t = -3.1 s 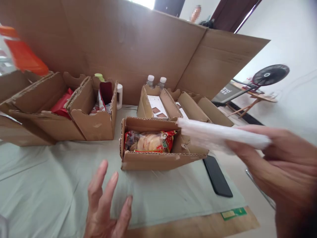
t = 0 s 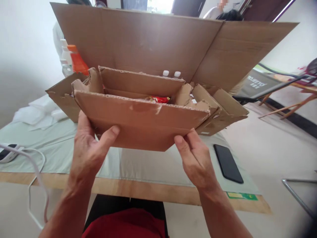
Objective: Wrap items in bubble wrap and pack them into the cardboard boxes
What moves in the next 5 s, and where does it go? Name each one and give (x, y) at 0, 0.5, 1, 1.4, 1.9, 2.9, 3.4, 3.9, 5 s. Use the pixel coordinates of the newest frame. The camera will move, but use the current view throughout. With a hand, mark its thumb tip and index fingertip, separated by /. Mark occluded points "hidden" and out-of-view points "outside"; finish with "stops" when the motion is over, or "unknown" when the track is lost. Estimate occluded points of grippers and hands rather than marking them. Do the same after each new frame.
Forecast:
cardboard box with clear and red cracker bag: (141, 112) (151, 139) (158, 143) (159, 131) (153, 97) stops
cardboard box with maroon and white pouch: (125, 97) (125, 97) (125, 97) (125, 97) (125, 97) (125, 97) (121, 98) (141, 147) (164, 121)
left hand: (128, 125)/(112, 103) (124, 138)/(124, 122) (145, 167)/(137, 144) (145, 156)/(140, 136) (138, 133)/(135, 127) (142, 186)/(146, 174) (126, 180)/(129, 170) (101, 162)/(88, 147) (100, 162)/(102, 152)
right hand: (184, 136)/(178, 132) (168, 173)/(172, 160) (166, 159)/(166, 158) (161, 151)/(162, 151) (162, 138)/(159, 140) (151, 131)/(148, 126) (125, 103)/(123, 105) (181, 152)/(183, 142) (126, 155)/(123, 154)

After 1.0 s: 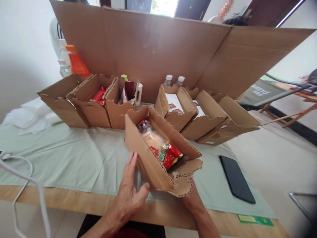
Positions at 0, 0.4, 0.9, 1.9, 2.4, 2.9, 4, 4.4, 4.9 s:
cardboard box with clear and red cracker bag: (158, 152) (160, 138) (154, 101) stops
cardboard box with maroon and white pouch: (122, 102) (122, 102) (122, 102) (122, 102) (118, 102) (139, 159) (162, 128) stops
long bubble wrap strip: hidden hidden hidden hidden hidden hidden (51, 114) (51, 114) (23, 127)
left hand: (144, 182)/(135, 154) (144, 169)/(139, 145) (136, 141)/(133, 134) (140, 204)/(145, 189) (121, 199)/(125, 186) (93, 177)/(79, 159) (92, 175)/(96, 162) (89, 178)/(92, 166) (89, 178)/(86, 163)
right hand: (168, 173)/(168, 170) (162, 163)/(163, 162) (163, 148)/(160, 149) (151, 141)/(148, 135) (123, 109)/(121, 111) (187, 171)/(189, 158) (122, 168)/(119, 166) (54, 128)/(49, 127) (33, 127)/(30, 130)

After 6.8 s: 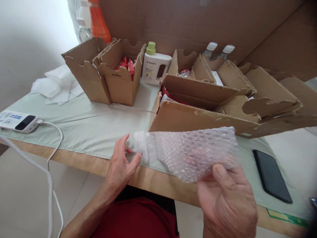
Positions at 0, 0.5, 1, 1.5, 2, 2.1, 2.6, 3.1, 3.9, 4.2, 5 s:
long bubble wrap strip: (188, 152) (205, 162) (167, 157) (163, 157) (168, 159) (171, 162) (159, 162) (120, 149) (124, 136) (123, 135) (123, 149)
left hand: (139, 152)/(128, 135) (142, 141)/(136, 127) (133, 142)/(128, 127) (139, 152)/(141, 148) (134, 146)/(133, 145) (133, 149)/(134, 149) (116, 162)/(121, 155) (101, 178)/(111, 162) (109, 148)/(109, 154) (109, 150)/(108, 147) (109, 161)/(112, 152)
right hand: (213, 160)/(206, 154) (241, 171)/(260, 166) (219, 168)/(221, 160) (188, 166)/(183, 157) (205, 162)/(204, 161) (208, 163)/(207, 160) (209, 166)/(205, 164) (137, 135)/(123, 123) (136, 155)/(135, 143) (130, 160)/(124, 159) (130, 160)/(126, 155)

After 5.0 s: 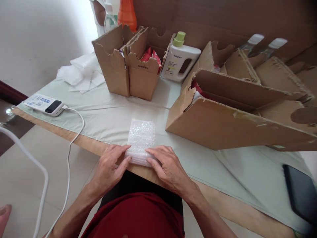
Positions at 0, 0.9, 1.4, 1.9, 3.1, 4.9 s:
long bubble wrap strip: (141, 143) (147, 137) (177, 173) hidden (223, 101) outside
left hand: (129, 154)/(131, 146) (131, 146)/(129, 136) (169, 174)/(166, 150) (208, 120)/(229, 91) (195, 123)/(180, 102) (286, 119)/(257, 77)
right hand: (149, 156)/(145, 150) (149, 148)/(146, 141) (173, 187)/(172, 151) unknown

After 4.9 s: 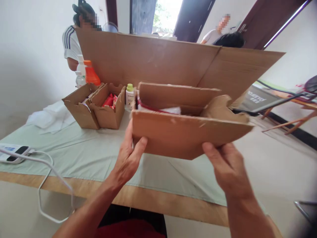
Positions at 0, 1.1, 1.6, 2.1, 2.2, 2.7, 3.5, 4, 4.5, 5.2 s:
cardboard box with maroon and white pouch: (183, 122) (123, 123) (129, 105) stops
long bubble wrap strip: (171, 110) (118, 125) (129, 105) hidden hidden hidden hidden hidden hidden hidden
cardboard box with red snack bags: (110, 106) (110, 106) (110, 106) (110, 105) (109, 108) (137, 156) (159, 129) stops
wide bubble wrap sheet: hidden hidden hidden hidden hidden hidden hidden (41, 105) (33, 109) (126, 180)
left hand: (148, 135)/(142, 117) (129, 161)/(115, 145) (133, 150)/(133, 142) (104, 171)/(107, 162) (98, 170)/(96, 159) (97, 168)/(87, 156) (112, 166)/(111, 152) (102, 173)/(106, 162) (115, 165)/(117, 159) (118, 170)/(118, 162)
right hand: (205, 143)/(202, 135) (143, 133)/(143, 129) (143, 135)/(141, 134) (109, 109)/(106, 110) (107, 113)/(104, 116) (164, 170)/(171, 148) (155, 175)/(153, 173) (71, 134)/(64, 133) (53, 118)/(50, 111) (150, 167)/(140, 166)

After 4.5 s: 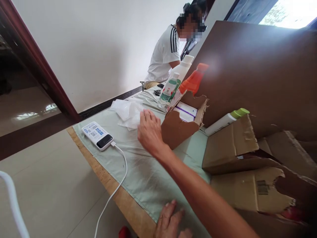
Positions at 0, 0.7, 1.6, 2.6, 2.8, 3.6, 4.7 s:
wide bubble wrap sheet: (137, 112) hidden hidden outside hidden outside outside
left hand: (185, 227)/(190, 220) outside outside outside outside outside outside
right hand: (142, 125)/(140, 114) outside outside outside outside outside outside

